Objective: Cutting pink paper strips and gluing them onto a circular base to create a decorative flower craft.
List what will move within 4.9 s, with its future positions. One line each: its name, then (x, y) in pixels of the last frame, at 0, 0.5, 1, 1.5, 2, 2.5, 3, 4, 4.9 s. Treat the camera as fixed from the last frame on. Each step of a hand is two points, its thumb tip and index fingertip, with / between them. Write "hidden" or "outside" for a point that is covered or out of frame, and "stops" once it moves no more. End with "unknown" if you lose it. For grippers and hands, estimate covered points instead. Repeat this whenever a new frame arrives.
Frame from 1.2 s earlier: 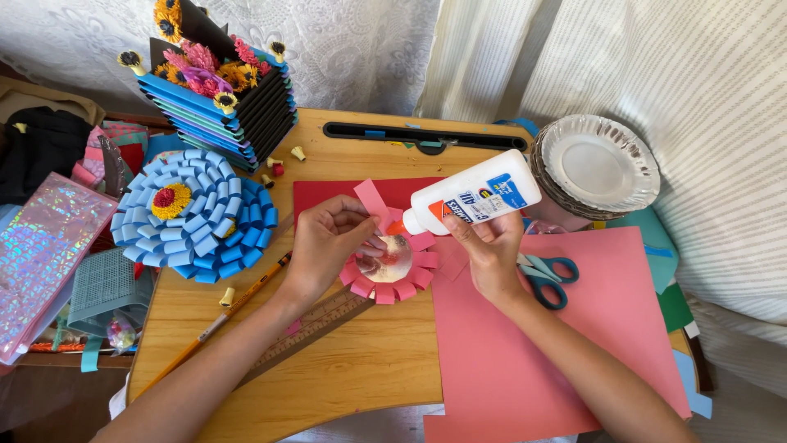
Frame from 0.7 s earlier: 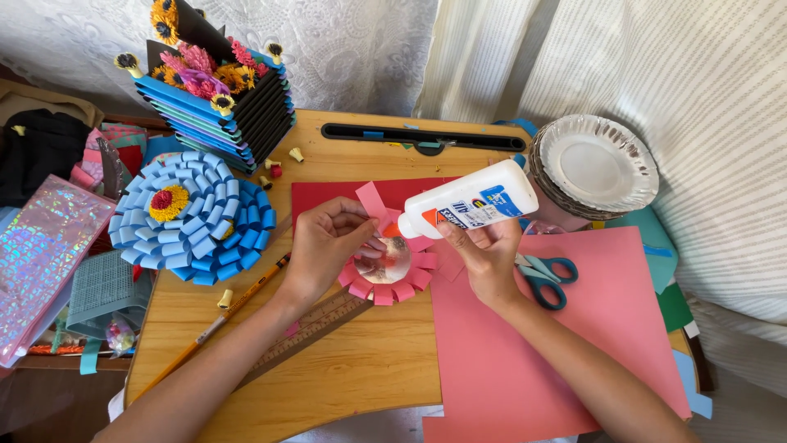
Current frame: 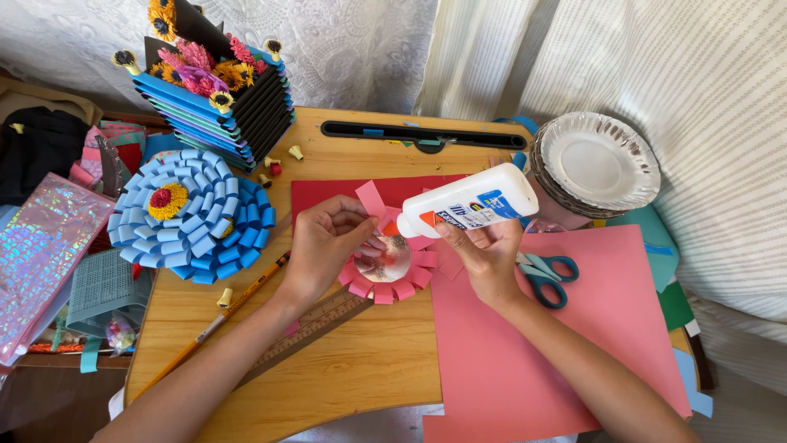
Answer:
white glue bottle with orange tip: (465, 203) (469, 200) (481, 204) (495, 169) (477, 167) stops
pink paper strip: (374, 207) (376, 207) (374, 205) (373, 205) (373, 202) (374, 200) (390, 222) (360, 202) (364, 203)
left hand: (376, 224)/(375, 216) (377, 222)/(376, 215) (377, 222)/(374, 215) (376, 221)/(373, 213) (376, 220)/(373, 213) (376, 219)/(374, 214) (397, 233)/(391, 236) (365, 212)/(365, 223) (367, 210)/(366, 222)
right hand: (435, 231)/(462, 188) (438, 228)/(466, 186) (445, 222)/(481, 187) (519, 172)/(473, 164) (466, 184)/(458, 180) (464, 193)/(443, 191) (393, 257)/(397, 234) (445, 226)/(427, 211) (424, 238)/(389, 216)

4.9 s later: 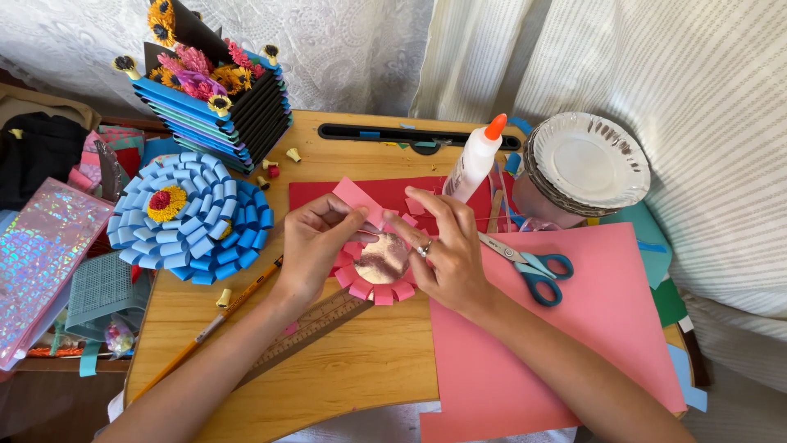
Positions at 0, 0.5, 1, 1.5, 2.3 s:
pink paper strip: (362, 203) (360, 202) (384, 223) (402, 235) (419, 217)
left hand: (365, 210)/(363, 222) (363, 209)/(361, 220) (393, 236)/(384, 241) (396, 242)/(396, 247) (379, 251)/(367, 223)
right hand: (421, 236)/(386, 215) (416, 242)/(378, 226) (382, 262)/(400, 224) (399, 244)/(419, 213) (423, 218)/(445, 180)

